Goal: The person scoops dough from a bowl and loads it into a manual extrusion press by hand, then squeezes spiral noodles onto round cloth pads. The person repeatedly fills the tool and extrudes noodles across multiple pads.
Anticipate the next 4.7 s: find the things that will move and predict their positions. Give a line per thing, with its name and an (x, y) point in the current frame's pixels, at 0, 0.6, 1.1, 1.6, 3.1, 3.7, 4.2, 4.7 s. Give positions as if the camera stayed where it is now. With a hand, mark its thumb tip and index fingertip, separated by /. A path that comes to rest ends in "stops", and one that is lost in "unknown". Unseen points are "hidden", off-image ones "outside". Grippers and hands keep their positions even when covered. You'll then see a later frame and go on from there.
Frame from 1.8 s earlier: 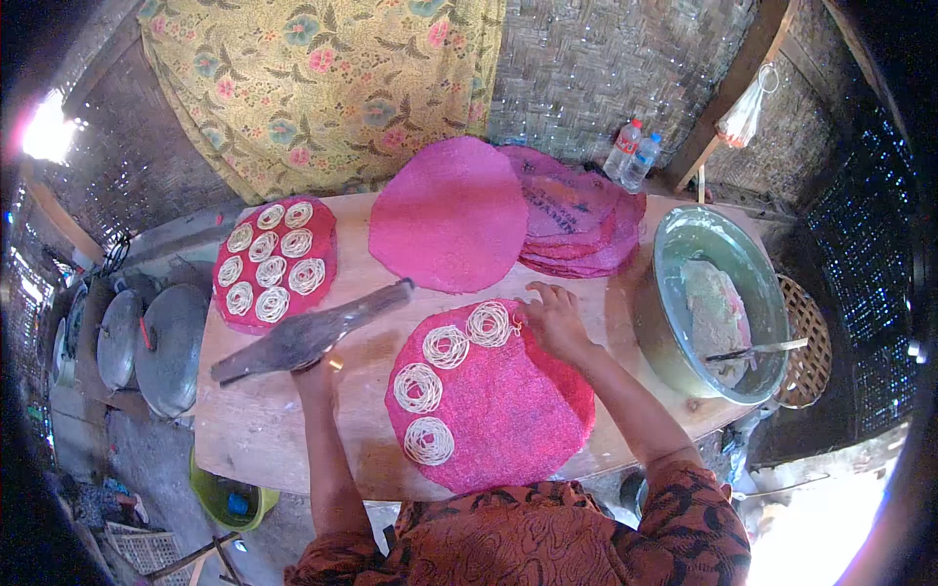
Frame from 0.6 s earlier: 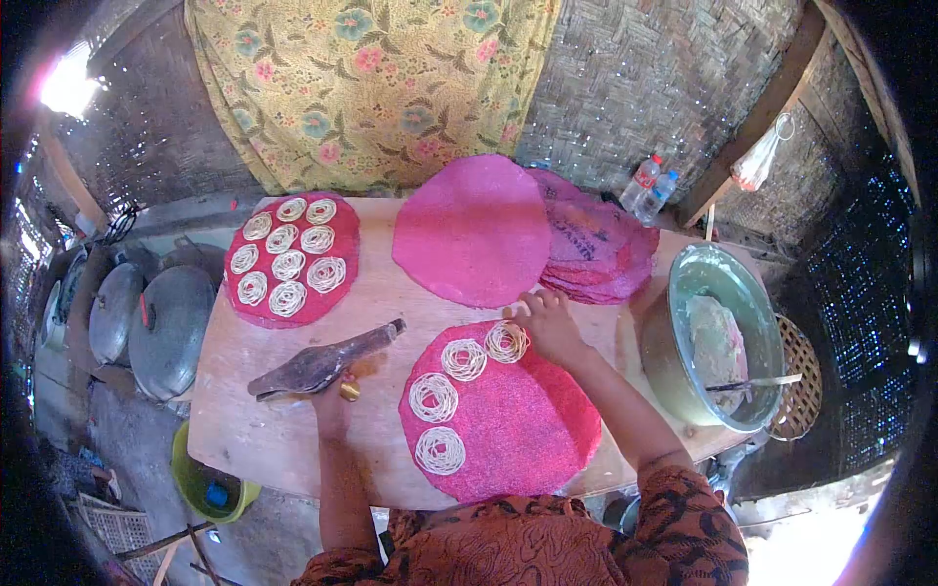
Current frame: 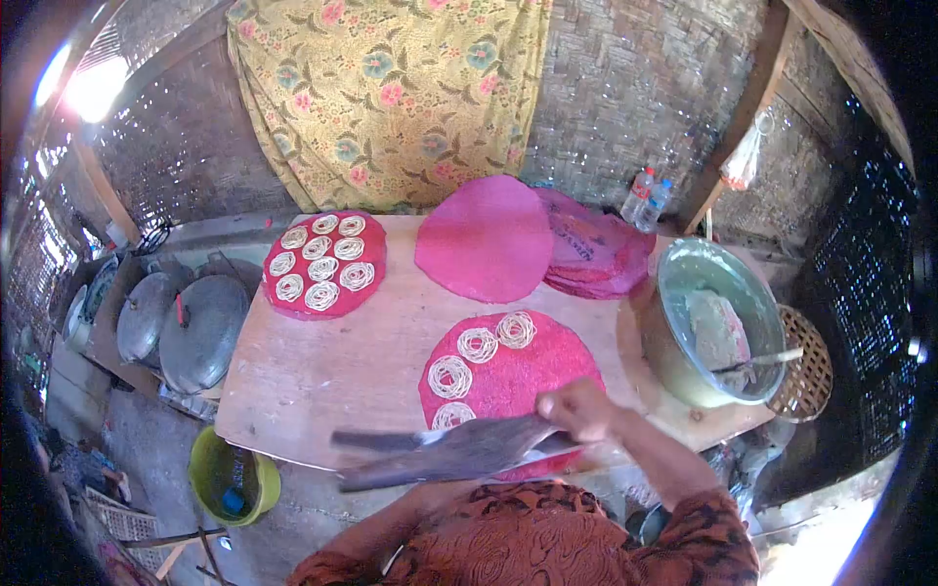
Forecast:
wooden press body with brass barrel: (447, 441) (665, 379) (755, 259) (745, 248) (732, 254) (804, 279) (786, 265) (808, 245)
press plunger with wooden crossbar: (476, 448) (769, 327) (792, 263) (747, 285) hidden (767, 243) (756, 245) (792, 289)
long dough spatula with wooden handle: (759, 360) (759, 360) (759, 360) (781, 340) (786, 331) (843, 309) (844, 311) (846, 284)
left hand: (514, 469)/(510, 441) (664, 408)/(665, 393) (772, 263)/(775, 228) (755, 262)/(752, 251) (748, 269)/(736, 248) (805, 285)/(808, 268) (789, 269)/(790, 254) (816, 268)/(816, 256)
right hand: (536, 411)/(549, 417) (749, 324)/(768, 292) (835, 293)/(824, 280) (788, 344)/(785, 341) (807, 336)/(798, 331) (852, 327)/(855, 316) (858, 339)/(859, 323) (856, 325)/(861, 306)

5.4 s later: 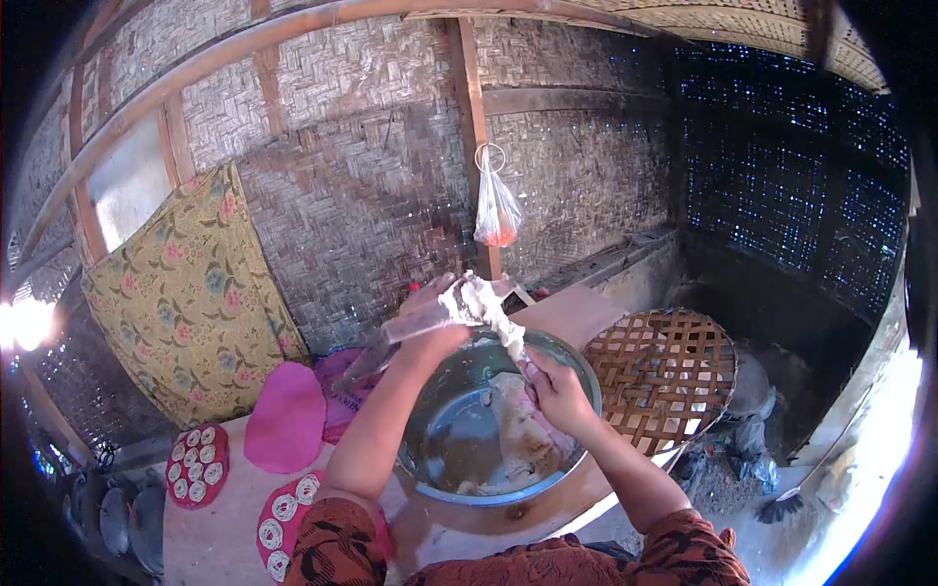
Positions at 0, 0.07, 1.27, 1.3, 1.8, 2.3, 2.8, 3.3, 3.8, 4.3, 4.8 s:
wooden press body with brass barrel: (457, 305) (448, 299) (285, 521) (281, 523) (286, 569) (240, 551) (244, 554) (236, 559) (261, 557) (293, 556) (282, 554)
press plunger with wooden crossbar: (363, 366) (364, 363) (311, 492) (301, 497) (270, 541) (245, 529) (243, 535) (234, 538) (263, 544) (292, 535) (282, 535)
long dough spatula with wooden handle: (510, 337) (503, 338) (589, 420) stops
left hand: (473, 305)/(467, 291) (465, 301)/(458, 287) (312, 523)/(312, 507) (308, 528)/(308, 512) outside/(309, 578) (184, 474)/(208, 467) (198, 499)/(208, 501) (191, 500)/(198, 504) (212, 497)/(221, 504) (244, 492)/(253, 498) (235, 483)/(240, 490)
right hand: (529, 368)/(520, 352) (529, 374)/(518, 357) (304, 527)/(330, 458) (293, 532)/(317, 460) (288, 579)/(277, 528) (269, 543)/(287, 583) (257, 547)/(286, 575) (249, 551)/(279, 579) (282, 561)/(311, 581) (315, 551)/(340, 579) (300, 551)/(330, 579)

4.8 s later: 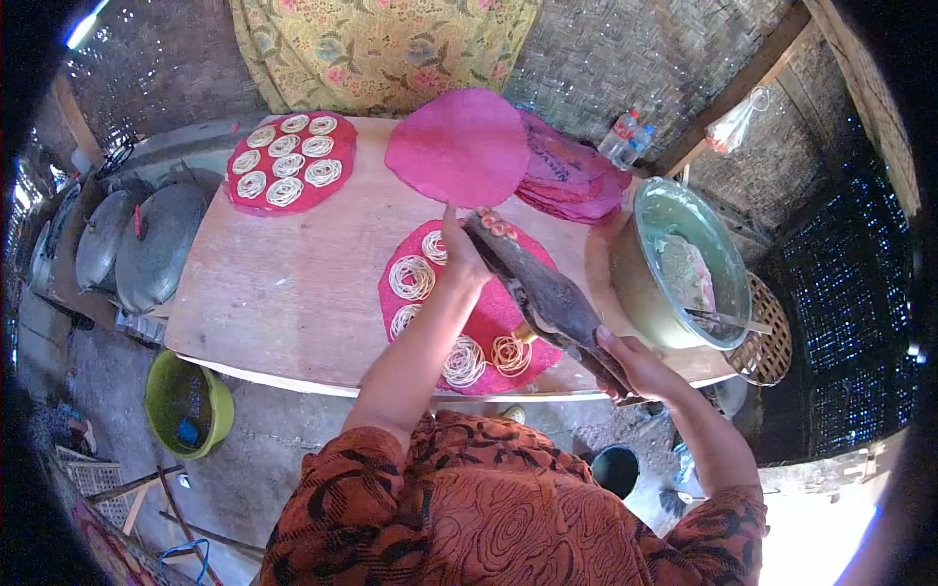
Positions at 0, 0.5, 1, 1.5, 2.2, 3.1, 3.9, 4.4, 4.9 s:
wooden press body with brass barrel: (533, 325) (528, 329) (568, 315) (583, 300) (555, 300) (722, 334) (722, 205) (747, 152) (699, 150)
press plunger with wooden crossbar: (555, 300) (543, 311) (586, 295) (598, 278) (564, 281) (787, 292) (801, 268) (758, 223) (725, 227)
long dough spatula with wooden handle: (728, 321) (728, 321) (728, 321) (728, 321) (728, 321) (728, 321) (728, 321) (700, 319) (749, 257)
left hand: (454, 199)/(478, 214) (454, 218)/(477, 235) (497, 201)/(523, 217) (507, 191)/(531, 207) (479, 188)/(496, 213) (722, 335)/(725, 320) (733, 227)/(730, 211) (753, 157)/(748, 155) (709, 154)/(702, 155)
right hand: (604, 330)/(597, 372) (588, 341)/(584, 372) (631, 312)/(618, 354) (643, 302)/(639, 346) (603, 300)/(603, 337) (801, 311)/(789, 259) (835, 252)/(839, 247) (735, 324)/(734, 316) (776, 303)/(780, 280)

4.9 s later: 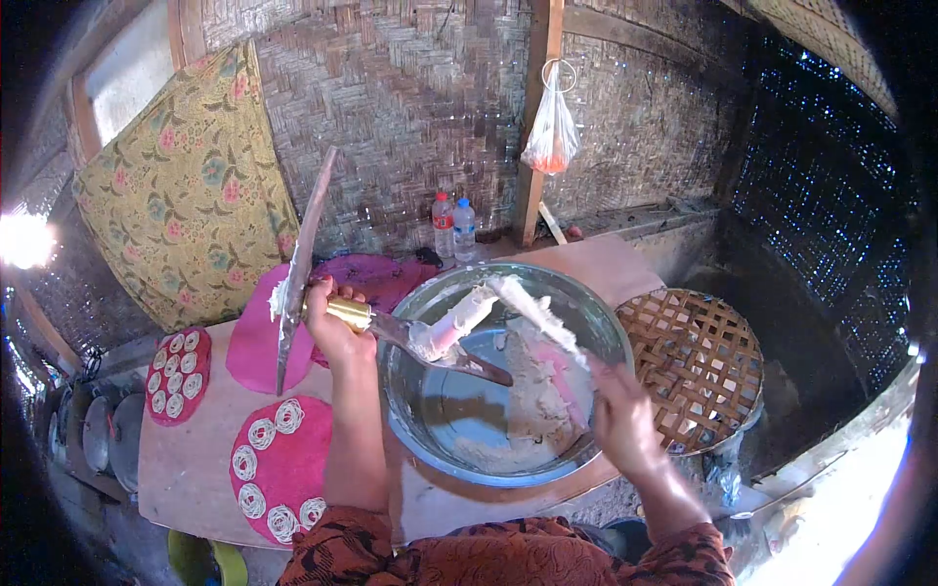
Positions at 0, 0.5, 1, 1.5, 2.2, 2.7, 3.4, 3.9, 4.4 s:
wooden press body with brass barrel: (300, 290) (294, 287) (238, 207) (470, 307) (465, 246) (473, 253) (422, 293) (144, 313) (252, 458)
press plunger with wooden crossbar: (437, 340) (443, 338) (378, 293) (318, 300) (436, 340) (351, 326) (283, 328) (329, 472) (308, 451)
long dough spatula with wooden handle: (557, 331) (549, 330) (569, 347) (577, 330) (520, 230) (526, 264) (518, 320) (590, 416) (590, 416)
left hand: (325, 278)/(325, 284) (322, 279)/(324, 279) (278, 201)/(290, 200) (480, 291)/(463, 270) (504, 249)/(496, 231) (485, 263)/(462, 204) (434, 281)/(415, 263) (163, 320)/(178, 322) (263, 456)/(249, 436)
right hand: (607, 396)/(592, 359) (599, 390)/(589, 361) (610, 391)/(613, 367) (637, 358)/(617, 367) (596, 341)/(590, 281) (580, 339)/(573, 304) (607, 378)/(577, 345) (440, 481)/(407, 459) (325, 478)/(325, 476)

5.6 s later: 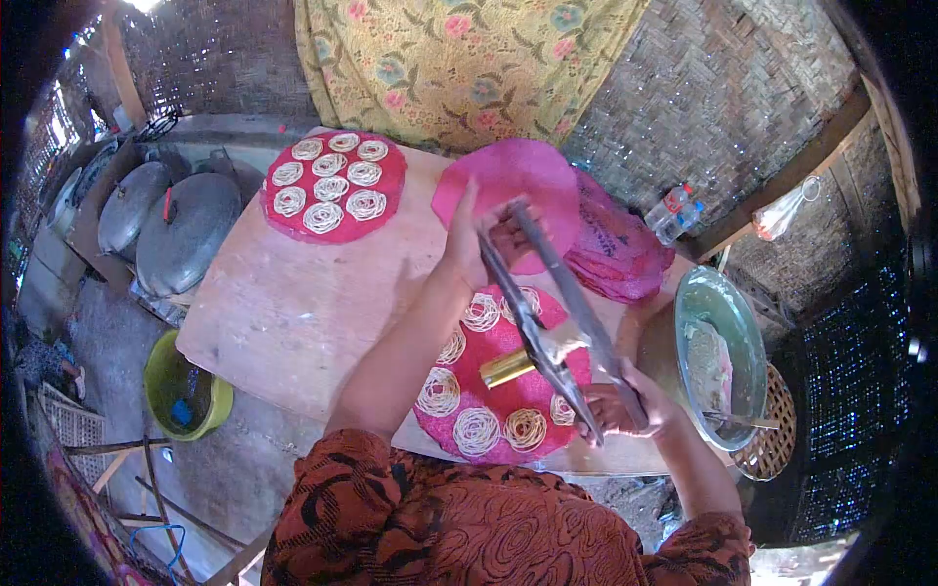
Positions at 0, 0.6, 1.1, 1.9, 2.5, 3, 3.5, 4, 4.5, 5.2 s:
wooden press body with brass barrel: (532, 344) (506, 348) (501, 353) (544, 347) (574, 364) (564, 370) (590, 344) (612, 345) (603, 348) (574, 386)
press plunger with wooden crossbar: (583, 319) (534, 322) (525, 332) (565, 325) (594, 344) (583, 347) (609, 324) (627, 325) (621, 328) (600, 351)
left hand: (471, 182)/(524, 198) (414, 211)/(456, 222) (412, 211)/(446, 229) (460, 218)/(490, 239) (495, 229)/(519, 250) (490, 241)/(513, 263) (528, 214)/(548, 239) (540, 221)/(561, 242) (536, 229)/(555, 252) (597, 406)/(607, 356)
right hand: (631, 361)/(568, 402) (584, 359)/(566, 398) (575, 374)/(563, 406) (611, 355)/(591, 394) (633, 371)/(624, 408) (621, 376)/(614, 410) (644, 347)/(630, 386) (662, 342)/(660, 387) (655, 348)/(653, 390) (686, 374)/(667, 388)

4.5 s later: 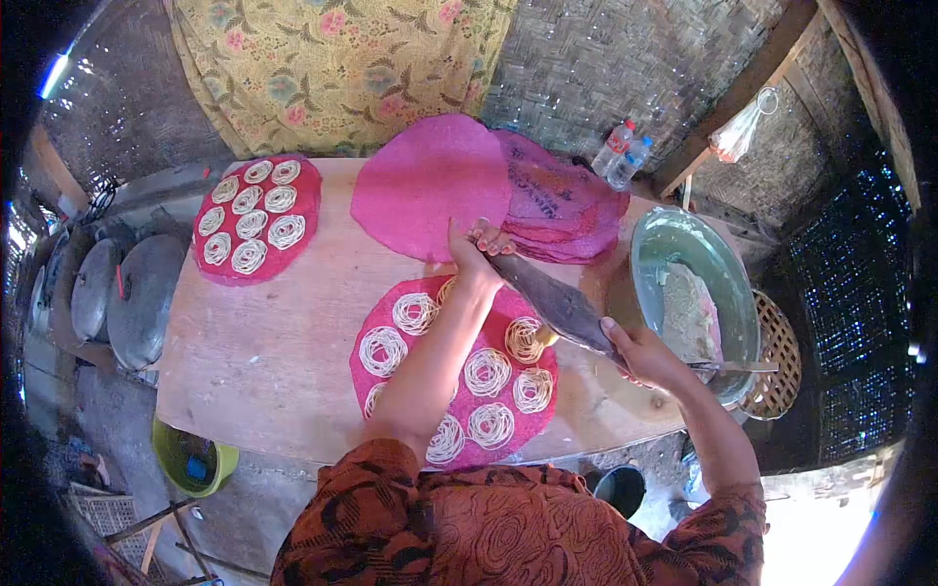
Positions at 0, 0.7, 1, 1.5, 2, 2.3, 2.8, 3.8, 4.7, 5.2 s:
wooden press body with brass barrel: (547, 331) (498, 395) (544, 480) (610, 410) (762, 267) (746, 218) (704, 236) (697, 241) (787, 298) (775, 259)
press plunger with wooden crossbar: (563, 305) (502, 364) (509, 458) (771, 473) (806, 268) (761, 281) (721, 268) (724, 260) (742, 288) (752, 303)
long dough spatula with wooden handle: (733, 366) (733, 366) (733, 366) (733, 366) (733, 366) (727, 368) (747, 287) (721, 339) (851, 324) (844, 330)
left hand: (449, 214)/(472, 235) (531, 413)/(533, 352) (550, 466)/(558, 433) (585, 442)/(589, 439) (776, 275)/(778, 239) (759, 239)/(758, 226) (714, 252)/(715, 232) (709, 259)/(715, 240) (790, 309)/(798, 290) (782, 272)/(784, 261)
right hand: (606, 321)/(616, 366) (621, 374)/(609, 384) (565, 408)/(569, 408) (729, 477)/(785, 438) (854, 305)/(836, 293) (738, 366)/(736, 355) (720, 284)/(717, 283) (729, 350)/(726, 347) (854, 337)/(853, 326) (841, 357)/(846, 339)

